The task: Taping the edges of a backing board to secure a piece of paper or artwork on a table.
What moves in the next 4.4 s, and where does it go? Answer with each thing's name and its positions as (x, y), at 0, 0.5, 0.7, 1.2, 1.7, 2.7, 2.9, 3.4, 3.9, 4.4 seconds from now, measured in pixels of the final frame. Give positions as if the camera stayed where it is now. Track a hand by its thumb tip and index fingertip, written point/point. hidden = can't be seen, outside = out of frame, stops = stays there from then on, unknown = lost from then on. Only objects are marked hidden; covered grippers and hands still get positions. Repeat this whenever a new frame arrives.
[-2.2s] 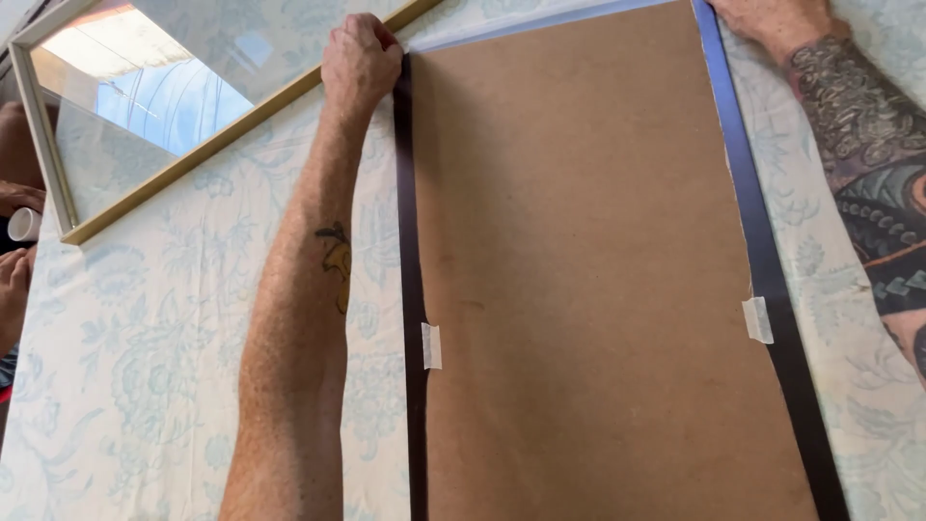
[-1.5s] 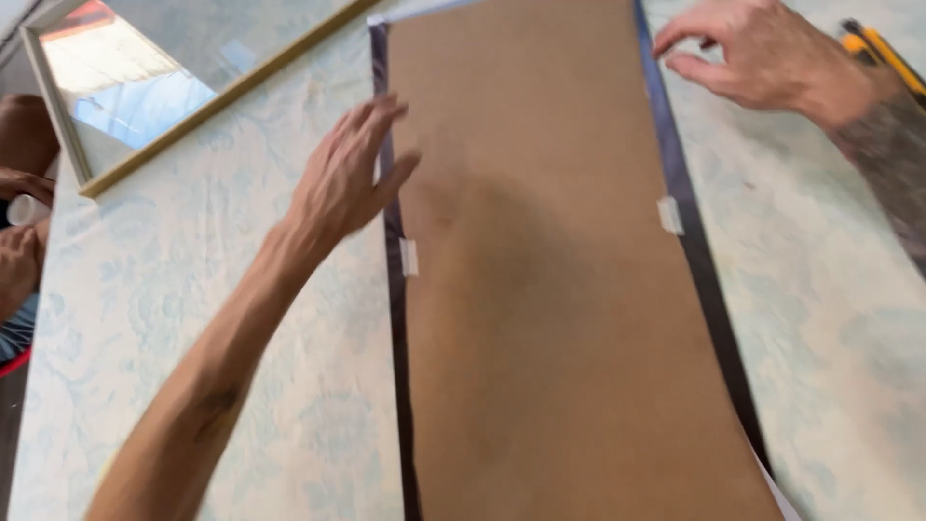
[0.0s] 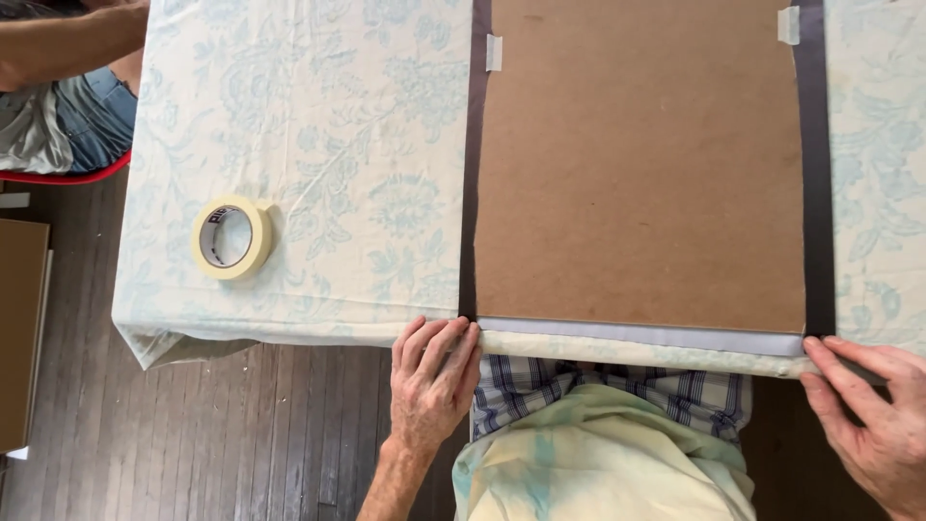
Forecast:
roll of cream masking tape: (231, 237) (231, 237) (231, 237) (231, 237) (231, 237) (231, 237) (231, 237) (231, 237) (219, 229) (397, 265)
left hand: (480, 346)/(477, 326) (481, 340)/(475, 326) (480, 337)/(474, 324) (478, 335)/(473, 324) (525, 357)/(522, 327) (521, 363)/(515, 331) (526, 368)/(515, 328) (530, 361)/(520, 334) (259, 269)/(232, 231) (406, 324)/(410, 277)
right hand: (811, 364)/(815, 336) (816, 366)/(814, 339) (816, 367)/(814, 339) (816, 366)/(811, 336) (687, 371)/(678, 340) (677, 373)/(672, 338) (680, 371)/(675, 334) (675, 363)/(668, 341) (559, 328)/(547, 304) (448, 253)/(442, 233)

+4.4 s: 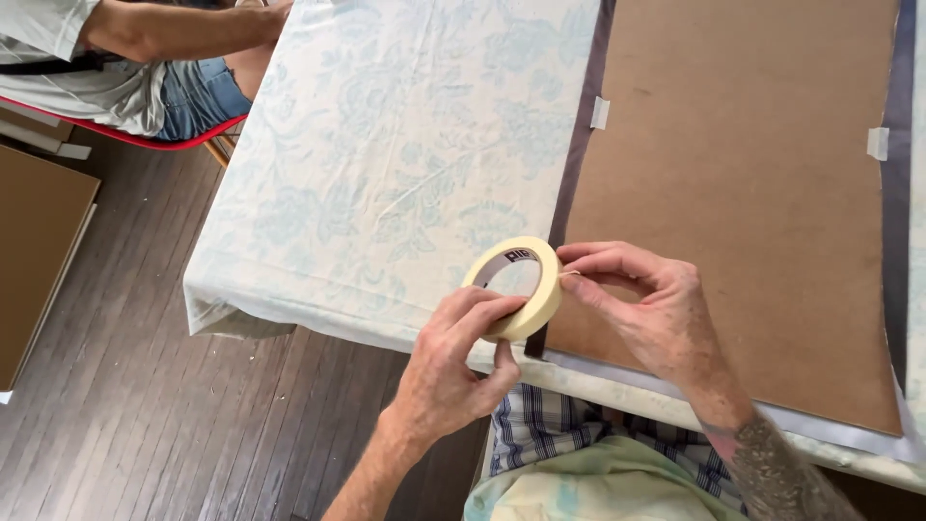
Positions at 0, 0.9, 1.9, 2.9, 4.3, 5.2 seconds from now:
roll of cream masking tape: (512, 288) (528, 264) (478, 249) (439, 246) stops
short strip of masking tape: hidden (612, 275) hidden (717, 455) (682, 408) (681, 406)
left hand: (503, 344)/(522, 301) (579, 282)/(586, 272) (502, 254)/(505, 246) (663, 388)/(656, 389) (672, 379)/(659, 381) (665, 377)/(655, 382)
right hand: (563, 286)/(557, 268) (616, 285)/(636, 246) (579, 399)/(556, 388) (730, 462)/(737, 449) (706, 422)/(701, 415) (711, 420)/(702, 409)

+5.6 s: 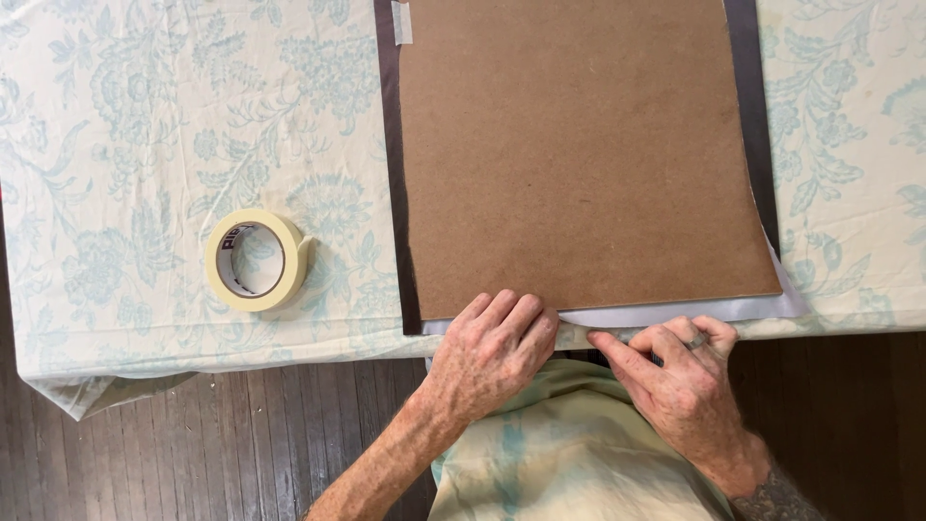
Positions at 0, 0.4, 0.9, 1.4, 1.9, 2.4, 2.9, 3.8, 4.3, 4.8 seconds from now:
left hand: (551, 315)/(541, 321) (546, 321)/(540, 330) (547, 323)/(539, 329) (546, 318)/(541, 324) (567, 328)/(571, 330) (557, 321)/(557, 328) (557, 323)/(570, 326) (563, 324)/(572, 321) (562, 344)/(574, 322) (580, 352)/(575, 323)

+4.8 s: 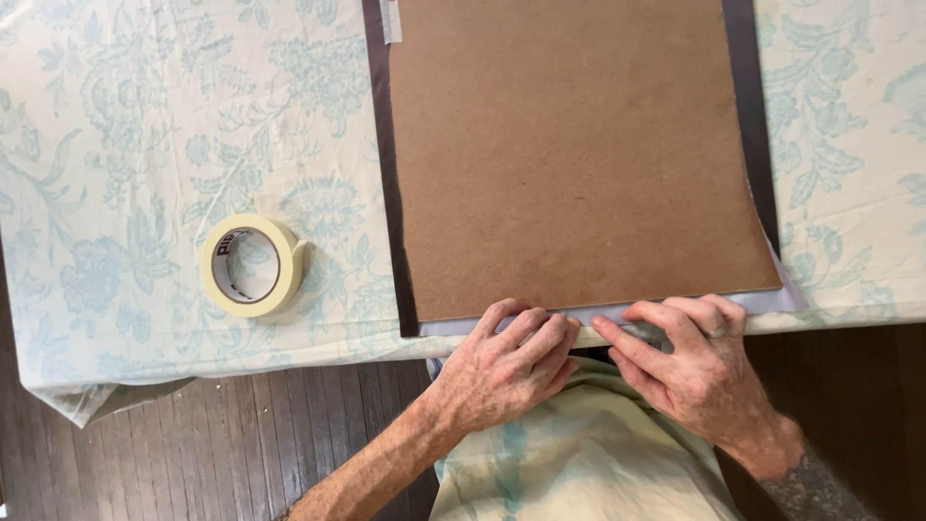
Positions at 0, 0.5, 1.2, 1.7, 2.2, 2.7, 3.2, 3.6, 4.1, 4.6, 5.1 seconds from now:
short strip of masking tape: (589, 334) (593, 335) (609, 335) (606, 326) (598, 300) (595, 295) (597, 297) (597, 299) (592, 292) (588, 291) (587, 286)
left hand: (579, 352)/(573, 323) (571, 348)/(570, 325) (591, 338)/(585, 327) (587, 324)/(582, 329) (583, 305)/(580, 303) (570, 300)/(577, 304) (585, 305)/(576, 299) (581, 302)/(576, 304) (581, 294)/(570, 295) (575, 289)/(559, 295) (568, 283)/(544, 288)
right hand: (617, 346)/(601, 324) (625, 337)/(607, 325) (633, 335)/(631, 317) (623, 325)/(616, 315) (620, 307)/(612, 297) (617, 300)/(617, 294) (603, 305)/(610, 302) (614, 306)/(620, 300) (604, 296)/(619, 300) (602, 288)/(639, 299) (595, 290)/(643, 294)

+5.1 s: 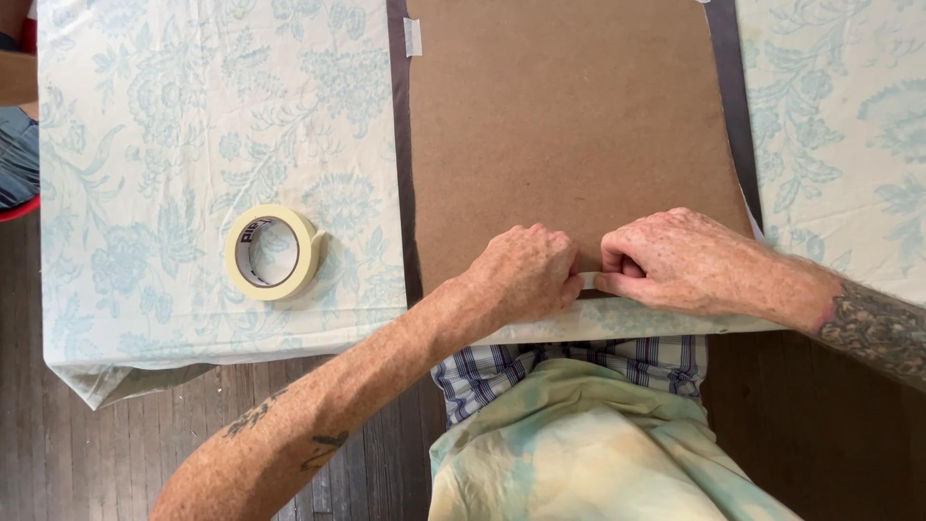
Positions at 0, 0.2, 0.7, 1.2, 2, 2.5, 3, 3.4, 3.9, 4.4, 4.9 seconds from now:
left hand: (569, 277)/(546, 282) (568, 278)/(552, 281) (564, 280)/(564, 284) (575, 277)/(574, 277) (571, 294)/(544, 267) (576, 294)/(541, 257) (595, 284)/(532, 269) (577, 287)/(530, 269) (578, 281)/(531, 262) (580, 274)/(542, 261) (587, 267)/(544, 253)
right hand: (594, 281)/(639, 285) (588, 282)/(641, 283) (585, 283)/(636, 290) (589, 276)/(633, 289) (600, 288)/(659, 283) (603, 287)/(650, 267) (605, 290)/(651, 272) (612, 279)/(649, 274) (618, 276)/(652, 268) (610, 287)/(648, 271) (608, 273)/(645, 267)

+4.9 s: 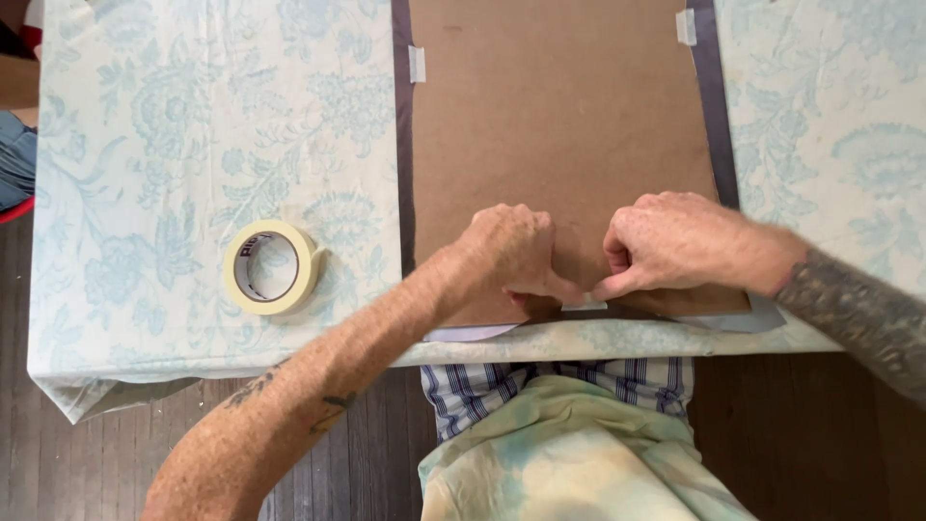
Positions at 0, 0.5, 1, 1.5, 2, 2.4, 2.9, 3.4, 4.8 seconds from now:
roll of cream masking tape: (271, 266) (271, 266) (294, 269) (323, 278) (348, 244) (363, 238) (326, 253) (225, 231) hidden
short strip of masking tape: hidden hidden hidden hidden (416, 226) (418, 222) (379, 250) (444, 239) hidden
left hand: (578, 287)/(538, 272) (502, 273)/(488, 265) (333, 297)/(320, 253) (365, 297)/(361, 237) (395, 246)/(400, 233) (400, 231)/(398, 229) (360, 239)/(367, 239) (279, 223)/(261, 189) outside
right hand: (599, 293)/(633, 287) (617, 280)/(631, 289) (377, 283)/(354, 234) (389, 256)/(374, 223) (411, 246)/(402, 208) (403, 236)/(398, 222) (374, 253)/(365, 246) (438, 256)/(429, 184) unknown

